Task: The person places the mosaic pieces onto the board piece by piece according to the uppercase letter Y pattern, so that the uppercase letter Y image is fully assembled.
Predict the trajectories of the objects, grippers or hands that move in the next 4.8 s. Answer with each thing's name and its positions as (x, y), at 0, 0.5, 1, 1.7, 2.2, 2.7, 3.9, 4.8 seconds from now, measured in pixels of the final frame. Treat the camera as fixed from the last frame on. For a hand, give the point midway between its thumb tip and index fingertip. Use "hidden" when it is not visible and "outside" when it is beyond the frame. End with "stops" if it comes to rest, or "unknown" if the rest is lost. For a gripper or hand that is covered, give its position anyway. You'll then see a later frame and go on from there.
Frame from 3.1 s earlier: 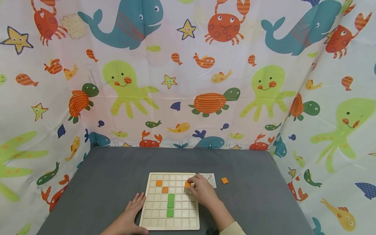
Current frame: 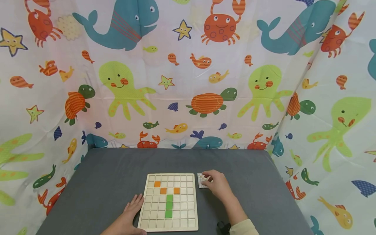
orange square mosaic tile: hidden hidden (223, 180) (222, 182) (222, 184) (220, 180) (199, 178) (186, 183)
right hand: (203, 178) (217, 178) (225, 180) (224, 181) (223, 184) (220, 181) (199, 178) (188, 182)

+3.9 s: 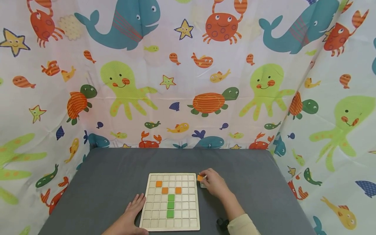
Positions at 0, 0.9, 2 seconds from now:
orange square mosaic tile: (200, 178) (188, 183) (185, 184)
right hand: (201, 178) (189, 182) (186, 183)

